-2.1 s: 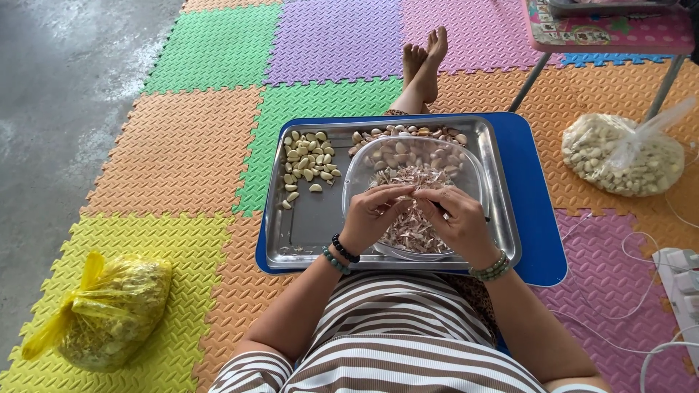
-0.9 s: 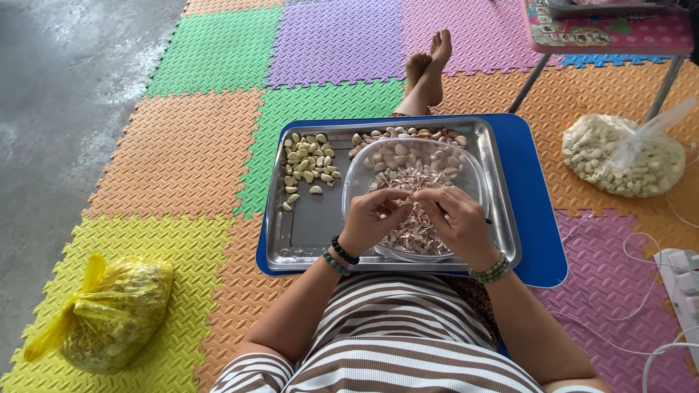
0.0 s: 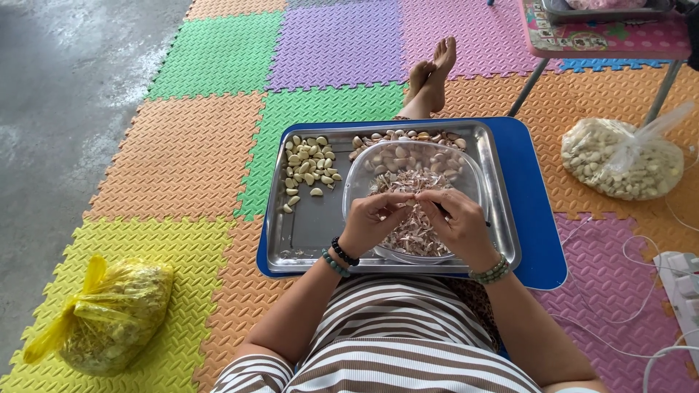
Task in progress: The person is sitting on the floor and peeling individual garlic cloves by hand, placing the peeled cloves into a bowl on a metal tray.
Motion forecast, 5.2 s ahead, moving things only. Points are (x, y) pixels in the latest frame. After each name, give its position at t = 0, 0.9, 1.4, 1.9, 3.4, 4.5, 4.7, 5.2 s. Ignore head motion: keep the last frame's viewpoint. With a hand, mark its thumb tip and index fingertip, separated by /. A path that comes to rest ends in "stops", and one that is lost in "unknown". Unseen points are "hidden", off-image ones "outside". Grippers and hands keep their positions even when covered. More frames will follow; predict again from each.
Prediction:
left hand: (410, 209)/(411, 196) (407, 205)/(405, 195) (405, 202)/(402, 193) (405, 200)/(404, 191) (411, 246)/(407, 241) (413, 207)/(415, 197) (415, 207)/(408, 201) (405, 202)/(416, 191)
right hand: (420, 202)/(415, 196) (430, 197)/(423, 193) (425, 201)/(423, 189) (421, 199)/(416, 194) (433, 199)/(430, 193) (433, 197)/(429, 189) (431, 198)/(427, 191) (430, 200)/(424, 190)

